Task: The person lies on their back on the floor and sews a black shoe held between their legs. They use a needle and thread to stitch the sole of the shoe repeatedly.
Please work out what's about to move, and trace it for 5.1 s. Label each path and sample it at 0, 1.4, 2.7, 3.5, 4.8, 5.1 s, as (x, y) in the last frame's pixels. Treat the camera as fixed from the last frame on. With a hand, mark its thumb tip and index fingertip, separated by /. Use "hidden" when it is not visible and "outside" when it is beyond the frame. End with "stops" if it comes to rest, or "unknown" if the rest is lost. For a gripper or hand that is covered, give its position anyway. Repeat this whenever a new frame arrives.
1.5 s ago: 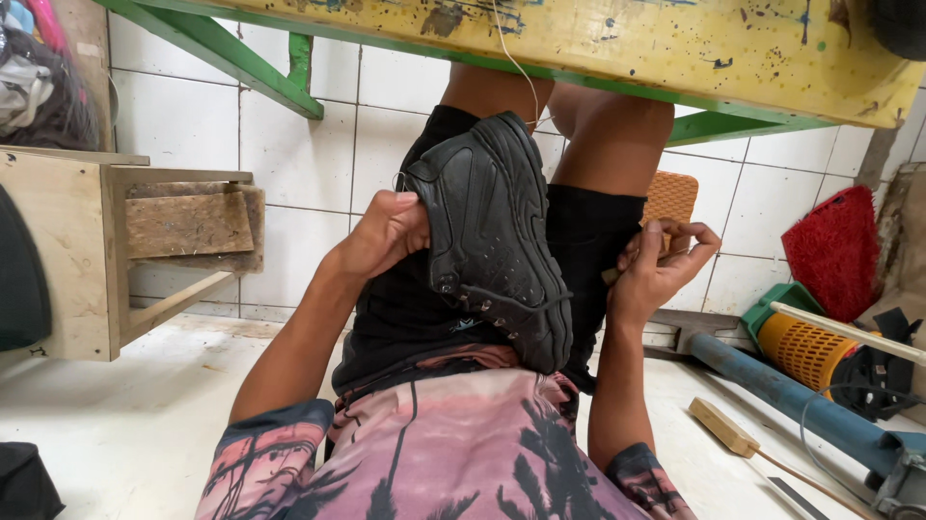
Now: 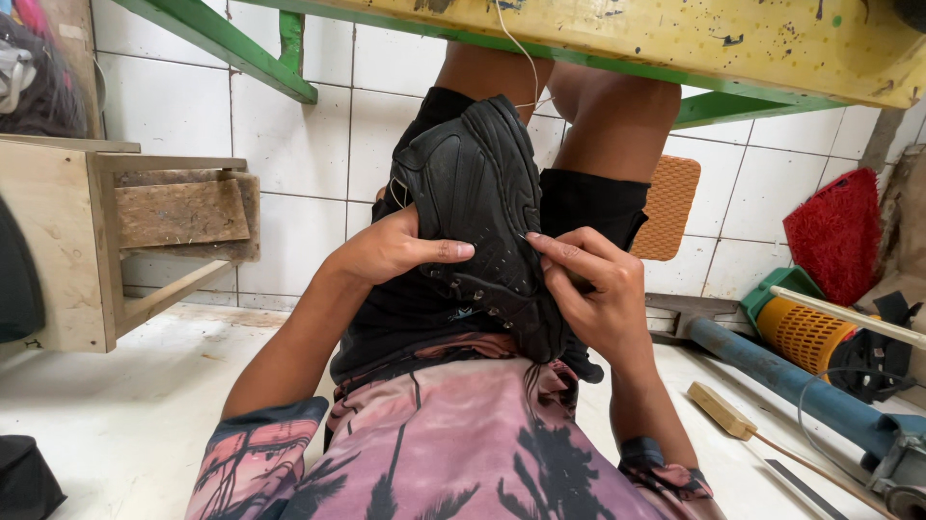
wooden-handled stitching awl: (557, 257) (541, 247) hidden hidden (567, 239) (562, 251)
white sewing thread: (532, 75) (530, 67) (509, 36) (514, 43) (524, 53) (523, 52)
left hand: (464, 253)/(482, 204) (463, 248)/(476, 190) (447, 206)/(474, 198) (454, 211)/(473, 192) (483, 221)/(468, 256) (487, 230)/(473, 255)
right hand: (547, 257)/(527, 240) (533, 245)/(530, 250) (545, 238)/(542, 236) (555, 243)/(542, 244) (562, 232)/(555, 244) (558, 253)/(542, 240)

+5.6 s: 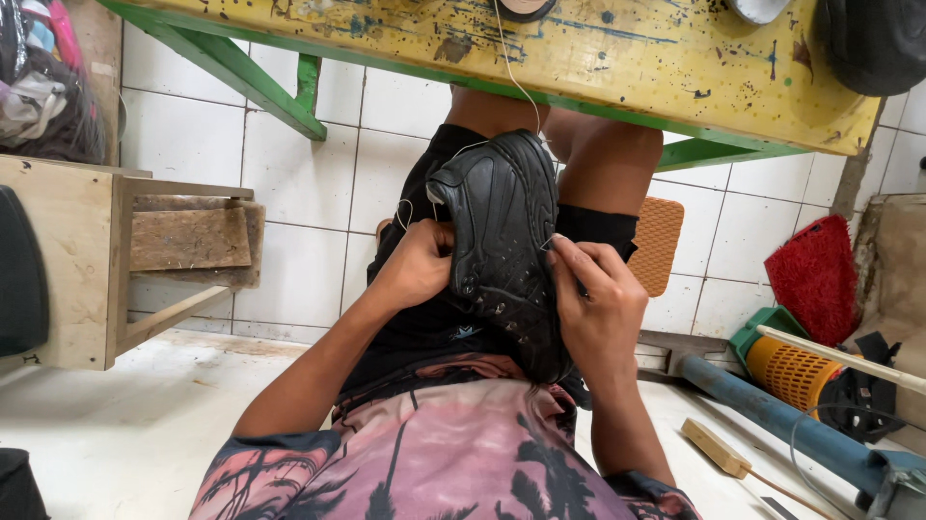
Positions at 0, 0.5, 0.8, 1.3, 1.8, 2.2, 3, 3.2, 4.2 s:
black shoe: (502, 248) (503, 246) (497, 252) (499, 249) (493, 247) (490, 240) (490, 242) stops
wooden-handled stitching awl: (557, 256) (549, 252) (561, 280) (573, 282) (585, 284) hidden hidden hidden hidden
white sewing thread: (527, 95) (532, 97) (527, 99) (522, 93) (528, 97) (529, 98) (535, 112) stops
left hand: (492, 249)/(477, 273) (497, 241)/(477, 275) (478, 242)/(462, 274) (432, 226)/(443, 251) (439, 221)/(448, 206) (465, 231)/(478, 234) (452, 216)/(463, 212) (450, 223)/(463, 206) (464, 239)/(477, 232)
right hand: (553, 251)/(549, 238) (554, 242)/(551, 244) (578, 281)/(575, 313) (687, 366)/(700, 365) (544, 308)/(551, 265) (516, 308)/(517, 261) (508, 284)/(543, 274) (507, 285)/(542, 276) (502, 284)/(535, 271)

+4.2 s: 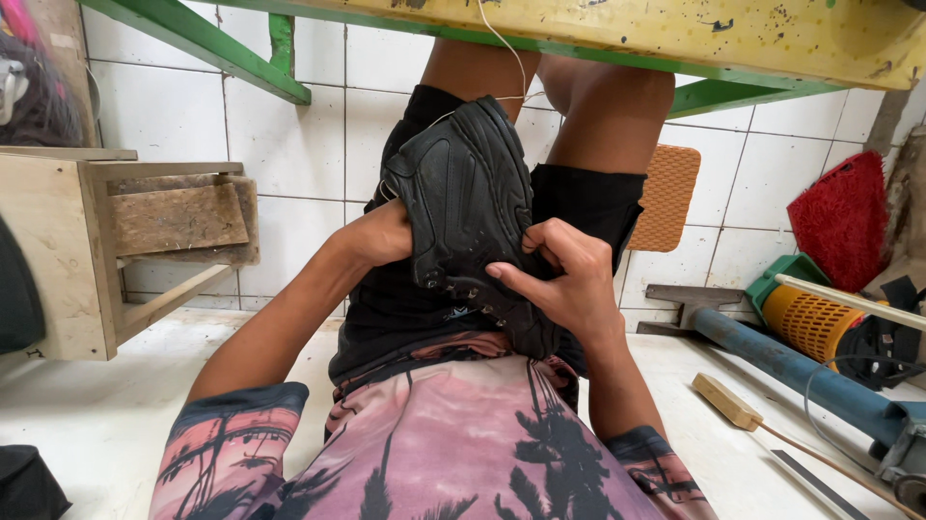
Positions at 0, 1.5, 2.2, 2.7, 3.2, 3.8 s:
black shoe: (470, 220) (418, 212) (428, 165) (439, 170) (442, 160) (426, 159)
wooden-handled stitching awl: hidden hidden hidden (597, 252) (594, 231) (516, 236)
white sewing thread: (518, 64) (456, 34) (461, 3) (464, 1) (464, 1) (470, 33)
left hand: (449, 214)/(465, 204) (367, 201)/(379, 188) (398, 193)/(417, 153) (422, 202)/(437, 147) (432, 215)/(445, 165) (420, 212)/(434, 176)
right hand: (490, 265)/(525, 248) (481, 292)/(493, 221) (496, 256)/(511, 195) (551, 252)/(559, 215) (570, 214)/(597, 193) (505, 229)/(490, 211)

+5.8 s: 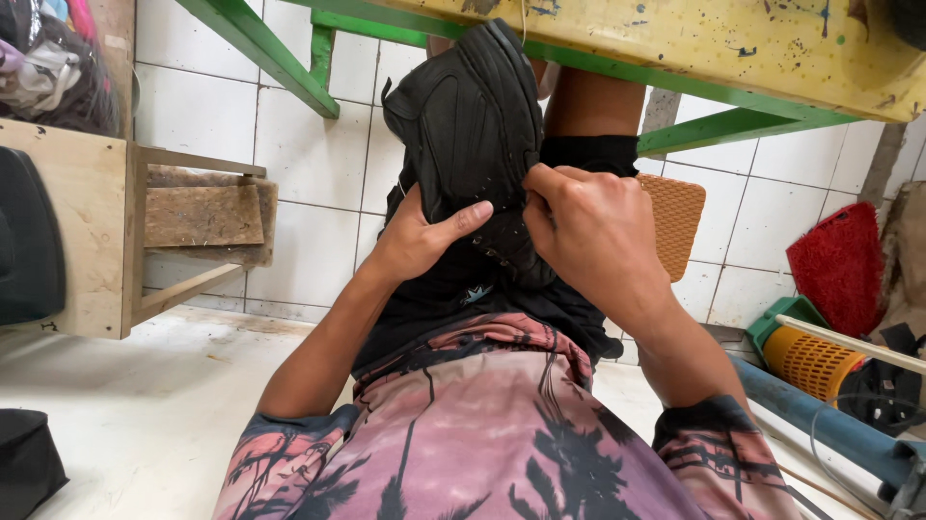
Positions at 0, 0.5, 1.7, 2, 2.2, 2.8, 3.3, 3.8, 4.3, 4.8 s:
wooden-handled stitching awl: (551, 202) (550, 193) (537, 189) (546, 193) (552, 196) (564, 193) (557, 184) (543, 185) (551, 201) (552, 205)
left hand: (485, 208)/(490, 170) (409, 160)/(477, 156) (481, 159)/(488, 176) (485, 166)/(492, 183) (481, 167)/(488, 181) (479, 180)/(486, 191) (473, 184)/(483, 194) (466, 176)/(475, 183) (464, 176)/(473, 180) (478, 176)/(487, 181)
right hand: (539, 191)/(531, 198) (536, 194)/(543, 191) (548, 197)/(550, 195) (539, 194)/(539, 194) (552, 202)/(558, 202) (577, 194)/(566, 201) (562, 192)/(553, 181) (554, 179)/(546, 186) (562, 214)/(558, 241) (709, 299)/(711, 314)

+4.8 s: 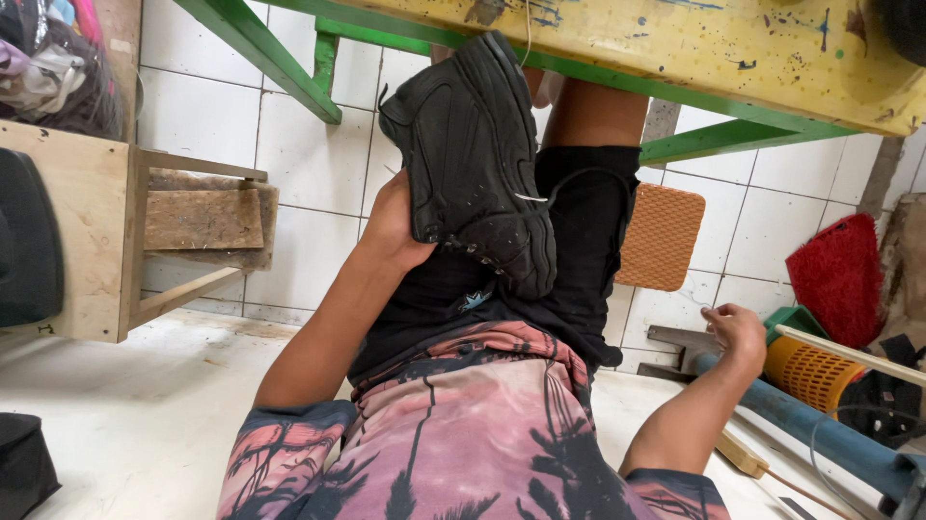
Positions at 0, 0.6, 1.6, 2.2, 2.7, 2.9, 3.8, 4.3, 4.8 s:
wooden-handled stitching awl: (547, 213) (547, 218) (578, 237) (577, 237) (608, 222) (579, 246) (561, 225) (563, 221) (544, 207)
left hand: (473, 184)/(482, 188) (480, 184)/(491, 186) (464, 164)/(474, 162) (471, 155)/(481, 151) (456, 165)/(469, 159) stops
right hand: (705, 307)/(708, 323) (533, 197)/(532, 194) (551, 217)/(543, 214) (549, 214)/(542, 210) (588, 198)/(606, 187) (558, 231)/(544, 205) (542, 216)/(530, 208) (544, 208)/(530, 205) (531, 205)/(534, 208)

